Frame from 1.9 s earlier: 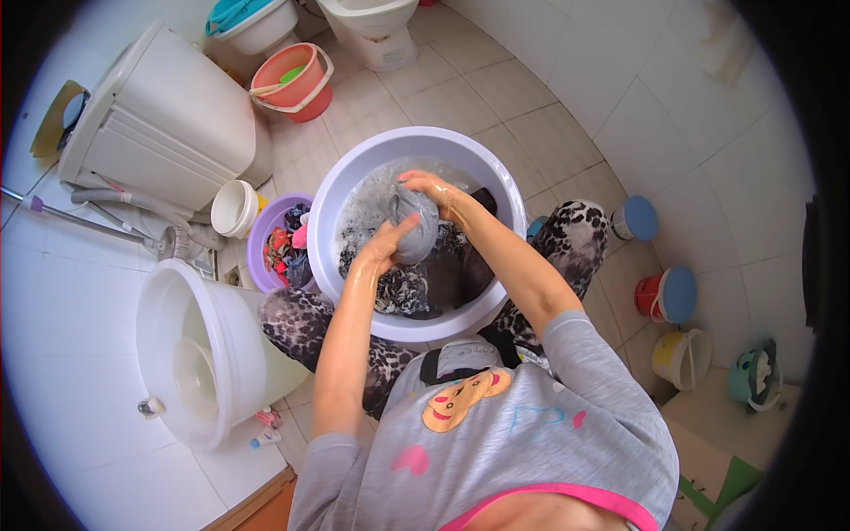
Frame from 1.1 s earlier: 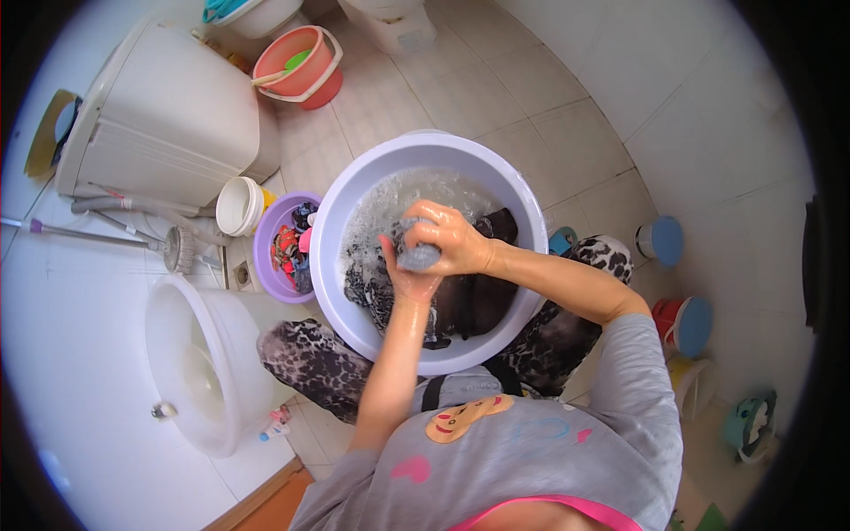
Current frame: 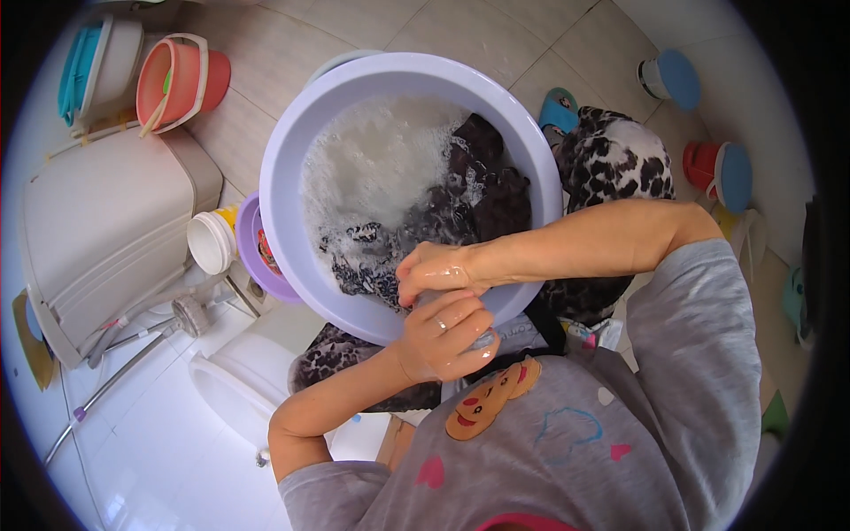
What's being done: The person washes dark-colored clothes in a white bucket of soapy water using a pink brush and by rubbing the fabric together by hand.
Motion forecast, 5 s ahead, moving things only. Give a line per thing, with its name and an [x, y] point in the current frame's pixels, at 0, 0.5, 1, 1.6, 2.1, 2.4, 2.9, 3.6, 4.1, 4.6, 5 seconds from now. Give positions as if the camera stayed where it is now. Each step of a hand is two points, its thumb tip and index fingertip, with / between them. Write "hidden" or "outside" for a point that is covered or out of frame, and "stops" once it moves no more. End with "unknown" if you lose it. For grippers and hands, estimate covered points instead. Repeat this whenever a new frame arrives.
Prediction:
small gray garment: [432, 300] [436, 298] [433, 297] [437, 297] [444, 271] [306, 267] [264, 260] stops
black-and-white patterned garment: [372, 262] [372, 262] [372, 262] [372, 262] [372, 262] [372, 262] [377, 255] [369, 206] [377, 229] [331, 213] [386, 209]
left hand: [478, 335]/[484, 336] [493, 337]/[495, 330] [497, 333]/[494, 330] [496, 334]/[498, 327] [491, 319]/[486, 317] [264, 296]/[244, 305] [381, 273]/[391, 255] [403, 250]/[411, 233] [367, 292]/[371, 276] [398, 237]/[337, 206] [421, 261]/[405, 254]
right hand: [404, 301]/[415, 298] [419, 299]/[428, 298] [418, 304]/[422, 305] [421, 304]/[424, 305] [413, 282]/[417, 285] [352, 218]/[356, 215] [396, 243]/[397, 221] [429, 182]/[418, 144] [404, 174]/[386, 156] [307, 276]/[279, 269] [337, 152]/[314, 159]

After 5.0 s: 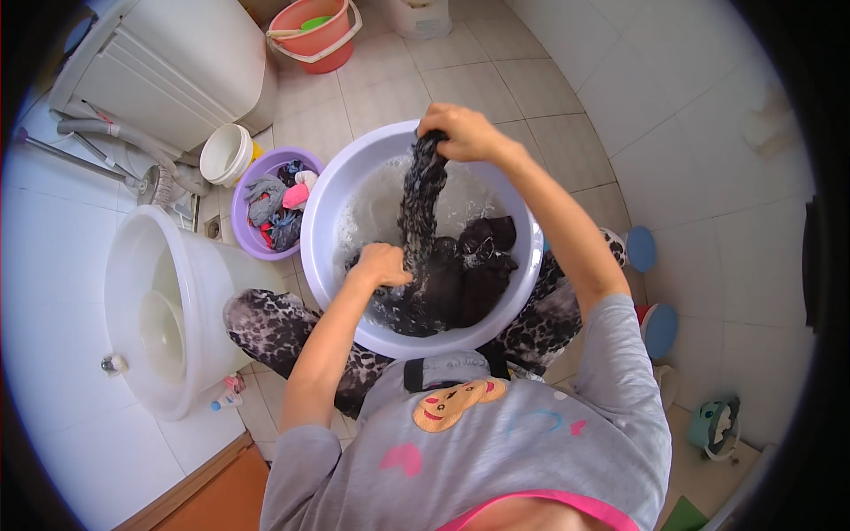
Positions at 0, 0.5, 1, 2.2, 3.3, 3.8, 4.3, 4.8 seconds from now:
black-and-white patterned garment: [420, 212] [404, 193] [397, 209] [388, 212] [386, 204] [405, 210] [421, 223] [422, 218]
left hand: [406, 276]/[393, 267] [420, 287]/[406, 278] [386, 184]/[408, 184] [378, 188]/[394, 188] [373, 189]/[384, 189] [391, 174]/[411, 182] [403, 206]/[397, 170] [403, 202]/[399, 168]
right hand: [441, 144]/[424, 136] [410, 239]/[410, 208] [380, 254]/[377, 229] [388, 249]/[377, 228] [385, 236]/[388, 210] [409, 232]/[419, 228] [423, 195]/[431, 180] [439, 203]/[442, 190]

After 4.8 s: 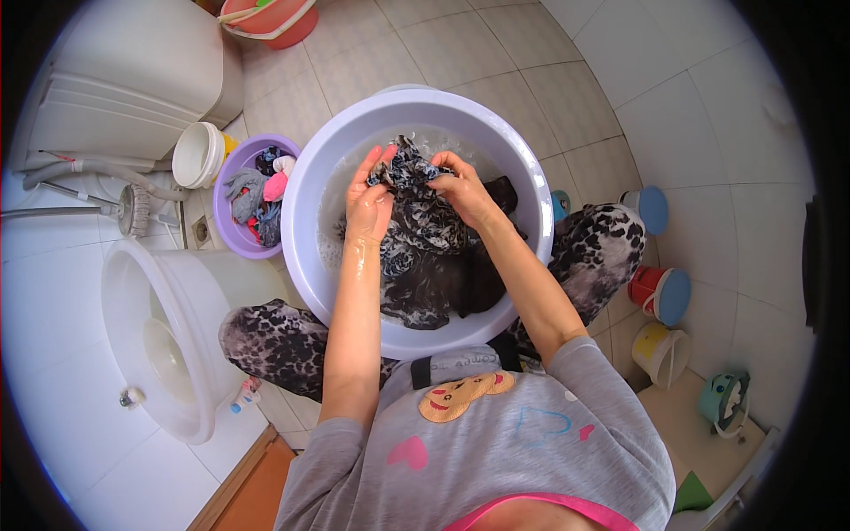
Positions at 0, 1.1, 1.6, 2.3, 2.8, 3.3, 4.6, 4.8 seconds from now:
black-and-white patterned garment: [414, 206] [416, 221] [415, 214] [413, 227] [409, 227] [414, 230] [358, 122] [382, 163]
left hand: [391, 186]/[382, 147] [377, 155]/[397, 158] [379, 165]/[386, 174] [384, 152]/[407, 152] [384, 173]/[374, 164] [379, 154]/[400, 150] [354, 94]/[330, 76] [349, 147]/[330, 138]
right hand: [432, 183]/[433, 167] [395, 167]/[400, 164] [415, 150]/[424, 155] [398, 163]/[403, 157] [414, 170]/[419, 162] [392, 168]/[401, 165] [394, 203]/[395, 167] [422, 164]/[436, 139]

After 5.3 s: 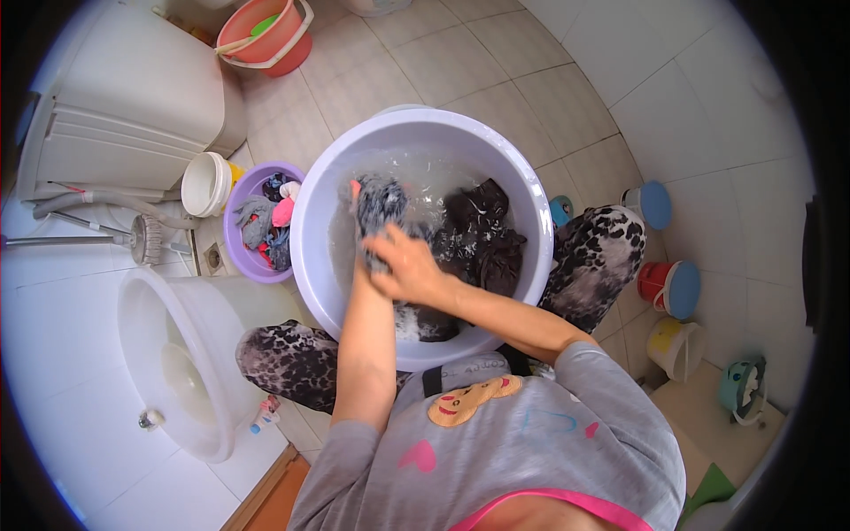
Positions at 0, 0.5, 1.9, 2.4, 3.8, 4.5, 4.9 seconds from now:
black-and-white patterned garment: [382, 212] [404, 195] [392, 224] [398, 211] [405, 216] [397, 201] [410, 203]
left hand: [361, 185]/[389, 179] [369, 191]/[389, 182] [384, 181]/[401, 182] [384, 198]/[366, 182] [389, 200]/[369, 179] [391, 172]/[410, 168] [376, 177]/[382, 175]
right hand: [379, 262]/[371, 239] [421, 165]/[438, 156] [401, 196]/[407, 196] [426, 185]/[426, 165] [434, 183]/[431, 167] [395, 187]/[408, 180] [418, 164]/[432, 157]

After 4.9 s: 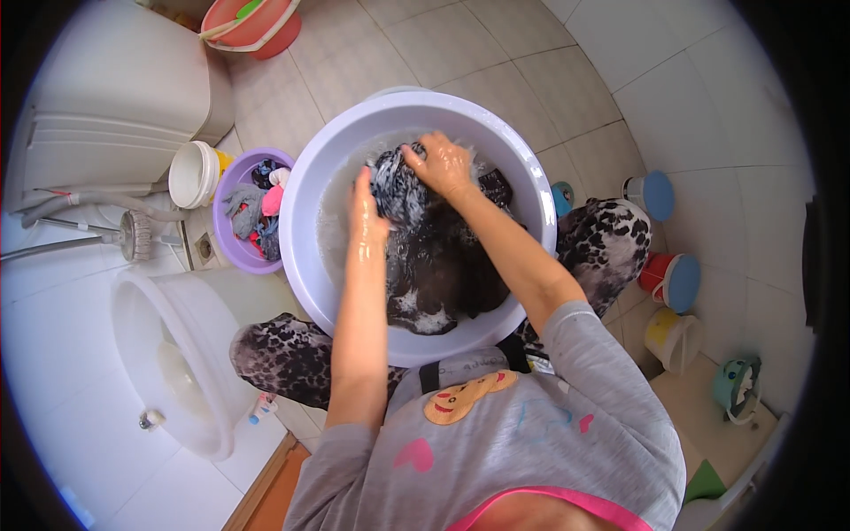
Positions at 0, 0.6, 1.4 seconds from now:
black-and-white patterned garment: [400, 192] [381, 195] [395, 205]
left hand: [363, 166]/[370, 163] [359, 172]/[368, 170] [366, 200]/[349, 185]
right hand: [407, 152]/[422, 144] [364, 230]/[360, 201] [415, 179]/[414, 161]

